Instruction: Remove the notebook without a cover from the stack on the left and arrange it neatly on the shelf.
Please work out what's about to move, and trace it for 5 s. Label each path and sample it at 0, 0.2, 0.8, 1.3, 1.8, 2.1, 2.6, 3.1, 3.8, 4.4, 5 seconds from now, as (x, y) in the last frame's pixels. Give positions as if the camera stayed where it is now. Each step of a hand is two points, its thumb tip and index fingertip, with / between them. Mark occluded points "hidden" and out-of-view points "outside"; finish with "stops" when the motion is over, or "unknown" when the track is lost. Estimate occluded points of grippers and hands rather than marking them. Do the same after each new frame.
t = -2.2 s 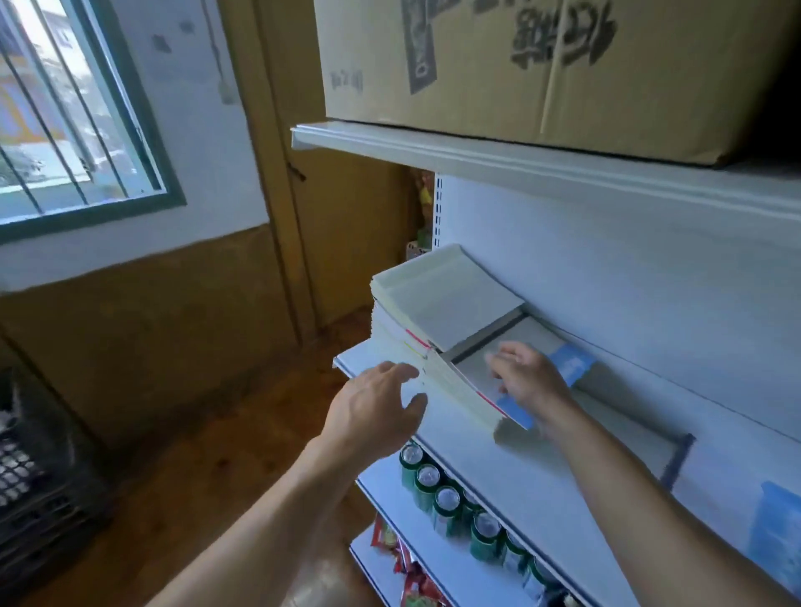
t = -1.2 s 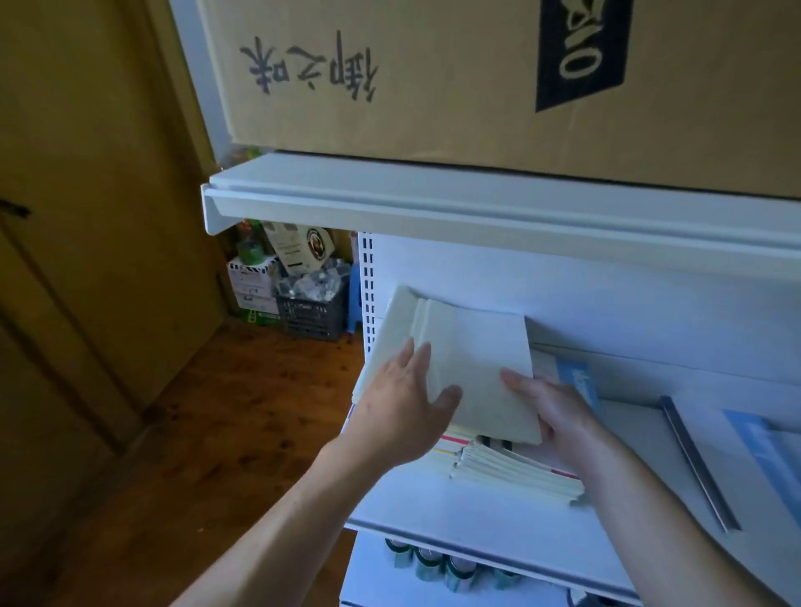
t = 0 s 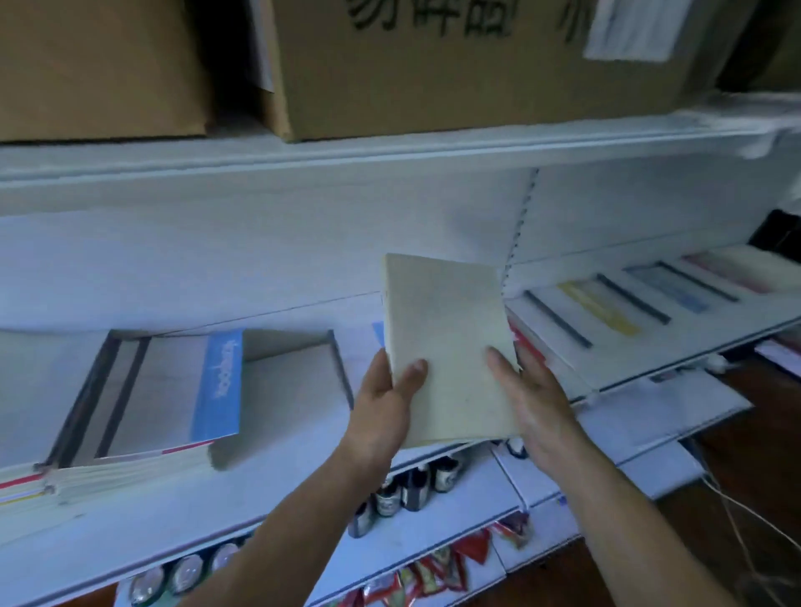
cream coverless notebooks: (451, 350) (645, 363) outside outside outside (798, 251) (793, 257) (782, 259) stops
left hand: (422, 360)/(423, 343) (603, 368)/(604, 356) outside outside outside/(799, 249) (792, 261)/(767, 261) (800, 249)/(753, 252) (790, 252)/(749, 249) (756, 277)/(736, 277) (720, 487)/(679, 492) (263, 540)/(225, 548)
right hand: (488, 351)/(482, 347) (695, 387)/(677, 380) outside outside outside outside outside/(799, 244) outside/(789, 247) (739, 256)/(723, 251) (615, 389)/(582, 384) (244, 424)/(221, 417)

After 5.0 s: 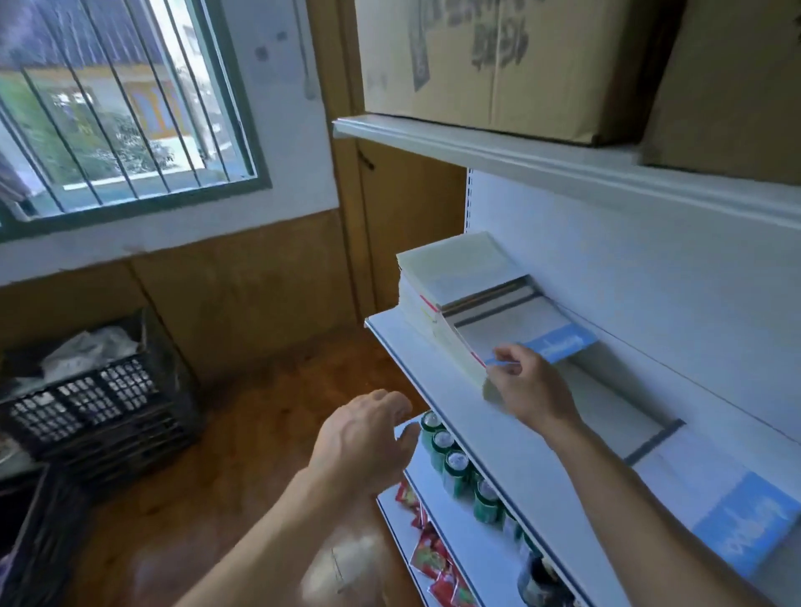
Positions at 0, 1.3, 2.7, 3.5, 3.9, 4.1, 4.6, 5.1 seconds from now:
speckled coverless notebooks: (461, 267) (472, 287) outside hidden hidden hidden hidden hidden
left hand: (422, 411)/(415, 395) (433, 257)/(441, 238) (665, 586)/(707, 565) unknown
right hand: (491, 365)/(491, 352) (482, 296)/(483, 296) outside unknown

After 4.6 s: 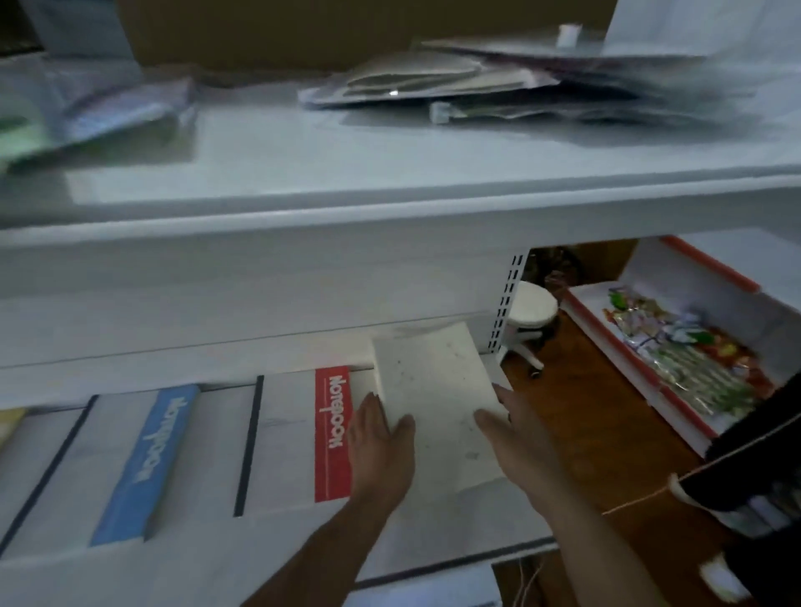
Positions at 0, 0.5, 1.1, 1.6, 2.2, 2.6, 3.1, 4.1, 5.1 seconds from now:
left hand: (413, 414)/(391, 395) (416, 397)/(382, 373) (424, 391)/(388, 367) (50, 532)/(52, 501) unknown
right hand: (475, 410)/(469, 396) (476, 415)/(483, 377) (477, 412)/(484, 376) (254, 419)/(264, 403) unknown

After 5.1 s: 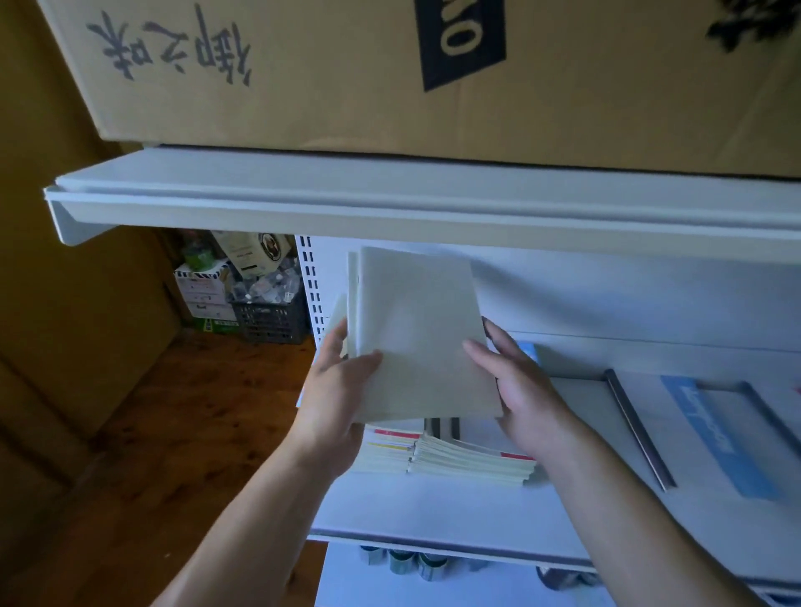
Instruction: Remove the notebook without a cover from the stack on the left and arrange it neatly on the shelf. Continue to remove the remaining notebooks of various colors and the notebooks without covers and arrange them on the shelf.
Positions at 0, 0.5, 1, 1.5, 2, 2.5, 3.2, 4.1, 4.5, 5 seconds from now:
cream coverless notebooks: (422, 334) (786, 460) outside outside outside outside outside outside hidden hidden
left hand: (378, 356)/(381, 311) (734, 442)/(720, 412) outside outside outside outside outside outside outside outside
right hand: (462, 344)/(456, 315) outside outside outside outside outside outside outside outside outside

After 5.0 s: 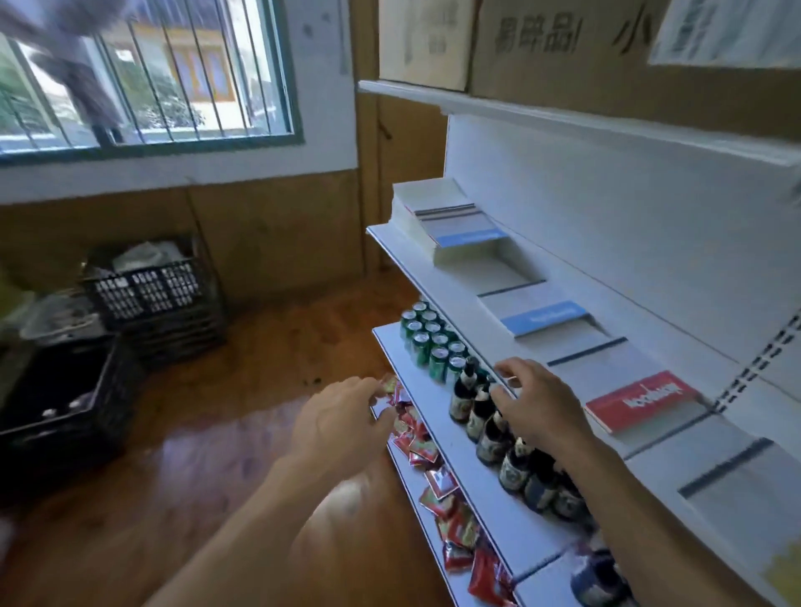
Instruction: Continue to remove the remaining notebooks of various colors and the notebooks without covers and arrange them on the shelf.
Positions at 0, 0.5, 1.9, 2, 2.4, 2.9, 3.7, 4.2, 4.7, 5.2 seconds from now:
blue-striped notebook bunch: (461, 229) (461, 229) (464, 247) (464, 248) (467, 237) (510, 277) (525, 315) (525, 318) (545, 329) (613, 388)
blue-striped notebook: (533, 308) (533, 308) (533, 308) (533, 308) (533, 308) hidden hidden (489, 326) hidden hidden
left hand: (396, 397)/(389, 386) (389, 268)/(386, 267) (431, 210)/(445, 206) (434, 210)/(444, 209) (441, 210)/(451, 210) (482, 252)/(492, 246) (503, 287)/(515, 276) (503, 288)/(515, 289) (513, 287)/(530, 280) (572, 343)/(585, 341)
right hand: (494, 382)/(493, 366) (443, 265)/(445, 262) (456, 247)/(455, 248) (456, 247)/(455, 248) (458, 243)/(462, 245) (497, 279)/(514, 274) (528, 307)/(557, 310) (525, 309)/(553, 307) (541, 310)/(554, 307) (625, 378)/(641, 370)

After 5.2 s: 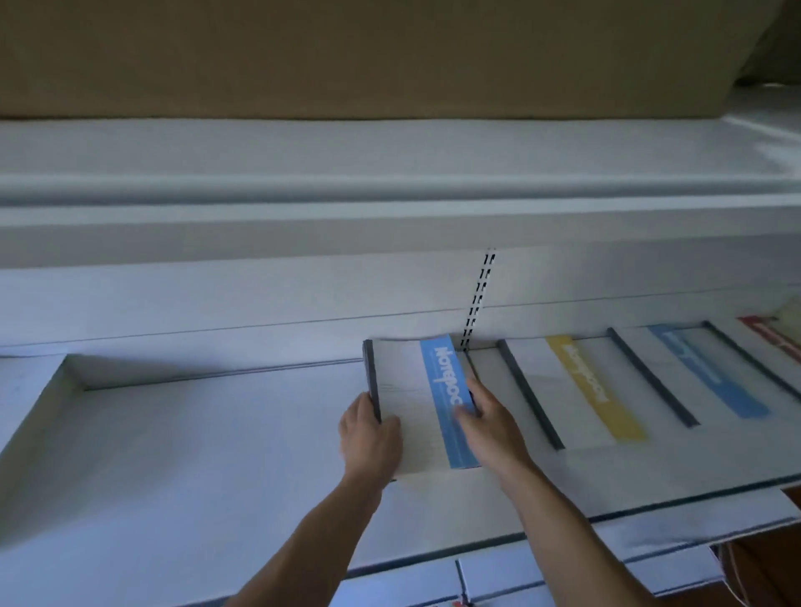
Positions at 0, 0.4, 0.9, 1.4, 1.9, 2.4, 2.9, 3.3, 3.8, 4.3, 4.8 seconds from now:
blue-stained coverless notebooks: (23, 394) (23, 394) (23, 394) (23, 394) (23, 394) (58, 433) (60, 437) (116, 419) (234, 441) (250, 440) (253, 434)
left hand: (393, 423)/(394, 406) (413, 411)/(421, 392) (421, 411)/(414, 379) (317, 433)/(306, 409) outside outside outside outside (146, 476)/(144, 426) (174, 456)/(185, 420) (190, 445)/(183, 401)
right hand: (459, 404)/(451, 380) (458, 408)/(468, 370) (452, 407)/(461, 368) (369, 392)/(362, 373) outside outside (14, 473)/(26, 461) (50, 450)/(62, 433) (225, 466)/(231, 438) (258, 448)/(282, 409) (255, 448)/(275, 401)

